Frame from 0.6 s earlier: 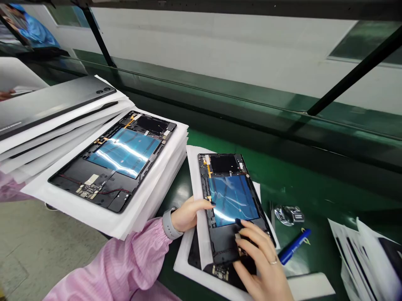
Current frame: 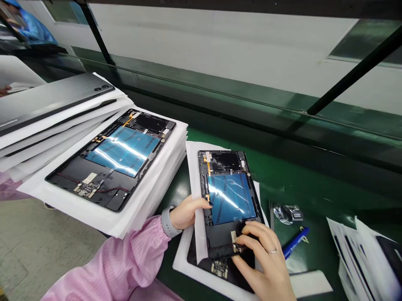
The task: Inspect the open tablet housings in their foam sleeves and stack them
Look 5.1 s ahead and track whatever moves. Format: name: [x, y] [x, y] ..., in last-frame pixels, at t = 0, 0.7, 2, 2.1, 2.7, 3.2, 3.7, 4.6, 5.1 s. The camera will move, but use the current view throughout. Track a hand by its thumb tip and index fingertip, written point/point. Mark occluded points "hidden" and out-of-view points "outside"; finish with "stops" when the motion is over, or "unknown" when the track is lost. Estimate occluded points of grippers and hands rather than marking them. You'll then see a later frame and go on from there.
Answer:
open black tablet housing on white foam sleeve: [229, 202] [235, 210] [239, 230] [239, 230] [241, 230] [247, 230] [252, 230] [261, 236] [247, 241]
left hand: [211, 205]/[211, 202] [206, 203]/[213, 203] [213, 198]/[223, 207] [214, 197]/[224, 207] [214, 199]/[223, 211] [212, 200]/[226, 213] [218, 206]/[229, 207] [228, 216]/[240, 207] [216, 214]/[225, 203]
right hand: [241, 244]/[238, 243] [281, 230]/[271, 229] [269, 234]/[261, 220] [269, 234]/[261, 220] [267, 233]/[262, 218] [270, 237]/[269, 230] [273, 231]/[269, 218] [287, 241]/[283, 229] [275, 243]/[270, 233]

